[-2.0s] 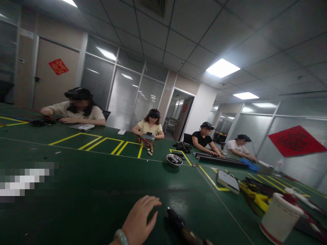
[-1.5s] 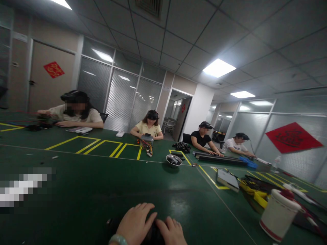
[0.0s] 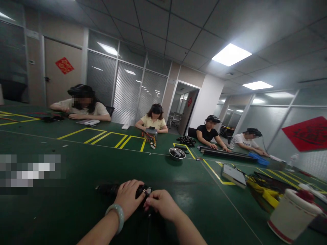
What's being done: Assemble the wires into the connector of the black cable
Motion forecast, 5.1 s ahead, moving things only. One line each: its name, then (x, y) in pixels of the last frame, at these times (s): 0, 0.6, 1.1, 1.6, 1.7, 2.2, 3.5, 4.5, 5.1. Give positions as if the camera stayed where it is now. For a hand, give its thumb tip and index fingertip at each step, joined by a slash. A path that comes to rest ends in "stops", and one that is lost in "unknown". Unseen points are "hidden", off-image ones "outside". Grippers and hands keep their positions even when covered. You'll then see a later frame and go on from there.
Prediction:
black electric screwdriver: (120, 190) (119, 200) (121, 200) (124, 192) stops
black cable with wires: (155, 225) (166, 231) (170, 223) (173, 229) (174, 229) (172, 231) (170, 227) (172, 231) (172, 231)
left hand: (145, 191)/(144, 186) (149, 208)/(150, 195) (150, 205)/(153, 194) (150, 202)/(152, 191) (150, 203)/(155, 192) (153, 200)/(156, 197) (153, 199)/(155, 199) stops
right hand: (147, 201)/(146, 208) (155, 219)/(156, 219) (160, 198)/(162, 201) (161, 200)/(162, 202) (161, 201)/(162, 203) (162, 204)/(161, 204) (159, 203)/(159, 202) stops

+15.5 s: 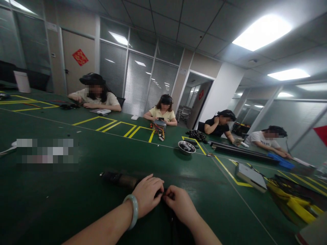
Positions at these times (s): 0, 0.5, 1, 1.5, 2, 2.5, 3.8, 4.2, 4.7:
black cable with wires: (180, 230) (180, 230) (180, 230) (180, 230) (180, 231) (179, 228) (178, 231) (177, 239) outside

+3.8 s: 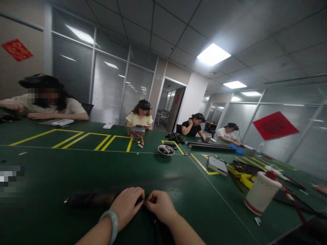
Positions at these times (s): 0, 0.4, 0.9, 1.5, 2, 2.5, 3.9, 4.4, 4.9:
black cable with wires: (161, 231) (161, 239) outside (163, 241) (160, 229) (163, 233) hidden hidden hidden

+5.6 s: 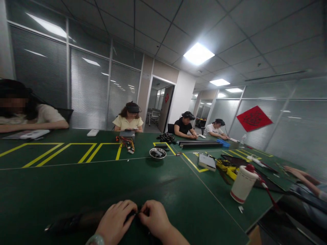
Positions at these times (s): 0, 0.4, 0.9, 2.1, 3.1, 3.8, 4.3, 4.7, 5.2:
black cable with wires: (153, 240) outside outside outside outside outside outside outside outside

